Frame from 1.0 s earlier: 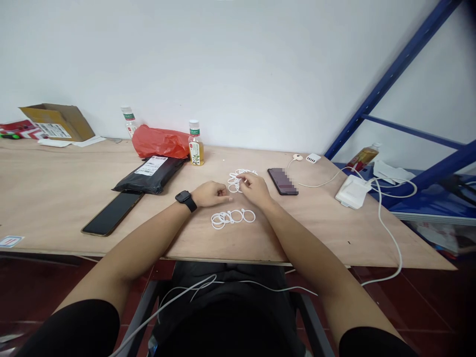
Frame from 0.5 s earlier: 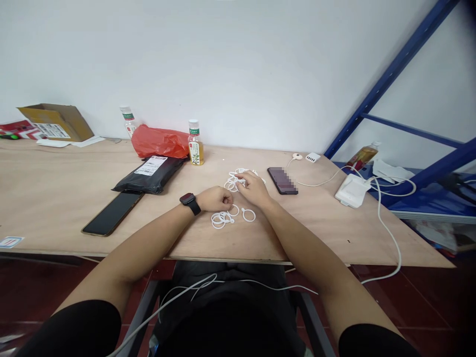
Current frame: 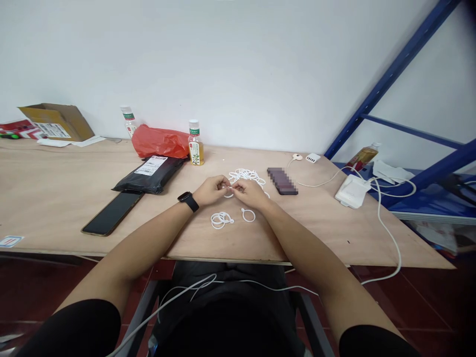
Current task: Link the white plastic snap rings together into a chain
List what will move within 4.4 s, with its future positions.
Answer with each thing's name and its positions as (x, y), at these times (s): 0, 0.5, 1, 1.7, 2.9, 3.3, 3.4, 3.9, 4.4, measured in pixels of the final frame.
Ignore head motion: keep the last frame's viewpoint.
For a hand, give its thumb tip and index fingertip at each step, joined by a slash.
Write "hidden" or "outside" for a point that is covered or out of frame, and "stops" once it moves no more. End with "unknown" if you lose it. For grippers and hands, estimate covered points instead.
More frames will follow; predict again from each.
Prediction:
white snap ring: (228, 191) (228, 189) (228, 193) (230, 192) (237, 184) hidden hidden hidden hidden
white snap ring: (248, 215) (248, 215) (248, 215) (248, 215) (248, 215) (248, 214) (244, 211) (230, 191) (230, 189)
left hand: (230, 189)/(229, 187) (223, 186)/(229, 186) (222, 188)/(231, 189) (230, 188)/(232, 187) (232, 186)/(239, 181) (248, 212)/(247, 210) (242, 209)/(241, 207) (232, 186)/(232, 186) (227, 186)/(235, 182)
right hand: (232, 189)/(231, 191) (231, 188)/(232, 189) (232, 190)/(232, 192) (233, 188)/(234, 190) (240, 182)/(244, 181) (259, 164)/(257, 175) (256, 167)/(255, 176) (233, 188)/(234, 190) (232, 188)/(234, 191)

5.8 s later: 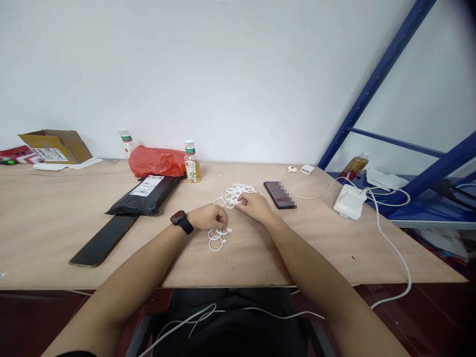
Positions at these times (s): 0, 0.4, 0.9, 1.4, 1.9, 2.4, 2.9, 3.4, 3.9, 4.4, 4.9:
white snap ring: (222, 229) (227, 213) (227, 213) (230, 214) (232, 214) (231, 210) (240, 201) hidden hidden hidden hidden
white snap ring: (214, 234) (223, 222) (225, 224) (225, 224) (225, 224) (225, 224) (224, 223) (226, 208) (228, 214) (232, 207) hidden
white snap ring: (216, 243) (216, 243) (216, 243) (216, 243) (216, 243) (216, 243) (216, 243) (216, 243) (216, 243) (216, 243) (219, 232)
left hand: (227, 228)/(224, 228) (227, 208)/(226, 210) (228, 209)/(228, 212) (230, 207)/(229, 208) (231, 209)/(226, 211) (231, 206)/(228, 208) (224, 219)/(224, 218) (228, 209)/(228, 206) (229, 212)/(231, 210) (230, 213)/(226, 209) (221, 230)/(220, 228)
right hand: (236, 206)/(238, 202) (231, 207)/(231, 210) (231, 209)/(229, 209) (233, 205)/(234, 210) (235, 208)/(236, 212) (235, 204)/(235, 209) (243, 195)/(247, 199) (232, 208)/(229, 211) (233, 210)/(233, 214) (237, 201)/(237, 207) (239, 196)/(242, 202)

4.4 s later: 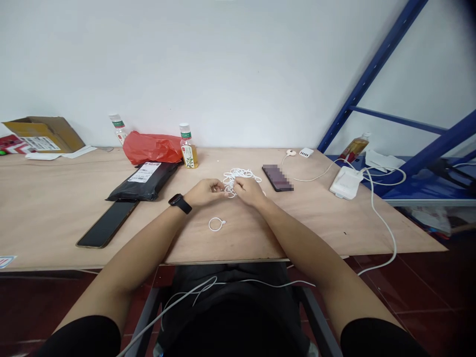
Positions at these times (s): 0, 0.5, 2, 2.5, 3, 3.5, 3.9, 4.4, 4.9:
pile of white snap rings: (240, 178) (240, 178) (240, 178) (234, 180) (231, 182) (230, 180) (230, 174) stops
white snap ring: (216, 224) (218, 215) (228, 187) hidden hidden hidden hidden hidden hidden
left hand: (228, 197)/(225, 193) (221, 212)/(219, 211) (225, 192)/(223, 193) (223, 188)/(221, 184) (229, 198)/(221, 174) (229, 194)/(222, 171) (231, 187)/(224, 168) (227, 185)/(224, 172) (225, 179)/(225, 172)
right hand: (236, 185)/(235, 191) (237, 181)/(241, 186) (232, 188)/(226, 181) (234, 191)/(240, 172) (228, 194)/(230, 176) (227, 192)/(229, 175) (229, 184)/(229, 171) (232, 177)/(229, 173) (232, 180)/(230, 180)

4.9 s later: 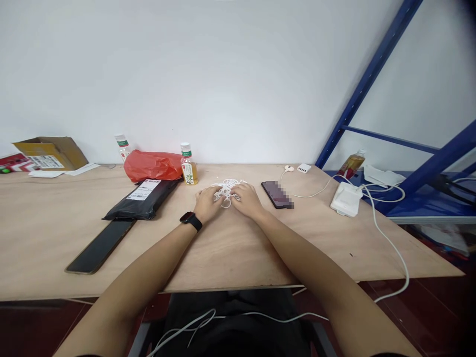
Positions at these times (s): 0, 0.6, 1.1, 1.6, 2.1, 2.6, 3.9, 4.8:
white snap ring: (226, 203) (227, 203) (229, 206) (226, 207) (227, 208) (227, 208) (217, 244) (217, 244)
left hand: (225, 196)/(224, 188) (230, 202)/(232, 198) (229, 201)/(228, 203) (227, 202)/(227, 202) (228, 202)/(227, 202) (228, 201)/(227, 201) (220, 205)/(218, 203) (227, 201)/(230, 199)

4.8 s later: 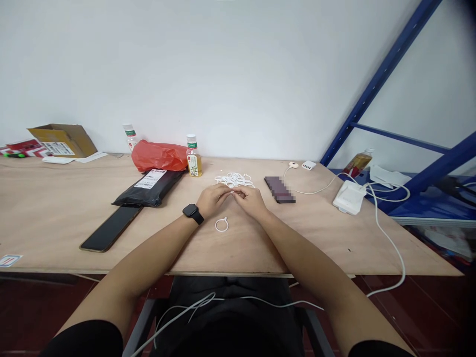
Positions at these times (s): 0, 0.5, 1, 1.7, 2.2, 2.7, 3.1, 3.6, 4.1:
white snap ring: (231, 191) (232, 196) (231, 196) (226, 208) (222, 220) stops
white snap ring: hidden hidden hidden (241, 193) (239, 193) (233, 192) (233, 194) (233, 198) (226, 199)
left hand: (230, 193)/(233, 192) (231, 193)/(233, 193) (230, 193)/(230, 195) (225, 203)/(227, 203) (233, 209)/(232, 211) (230, 192)/(231, 188) (230, 193)/(232, 191) (231, 196)/(231, 198) (223, 194)/(224, 195)
right hand: (234, 193)/(230, 190) (234, 194)/(231, 194) (234, 194)/(232, 196) (251, 190)/(244, 183) (245, 195)/(241, 193) (240, 197)/(233, 198) (235, 195)/(231, 191) (234, 196)/(233, 198) (248, 186)/(246, 186)

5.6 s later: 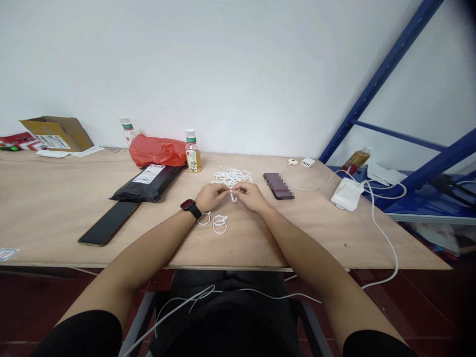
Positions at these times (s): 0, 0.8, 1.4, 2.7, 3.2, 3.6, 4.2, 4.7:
white snap ring: (233, 195) (231, 213) stops
white snap ring: hidden (237, 190) (231, 189) (231, 193) (230, 200) (235, 207) stops
white snap ring: hidden hidden hidden hidden (244, 185) (241, 184) (231, 187) (230, 191)
right hand: (232, 191)/(231, 192) (237, 192)/(236, 192) (236, 192)/(234, 193) (249, 184)/(248, 181) (248, 188)/(246, 188) (241, 184)/(239, 185) (233, 188)/(230, 186) (233, 189)/(230, 190)

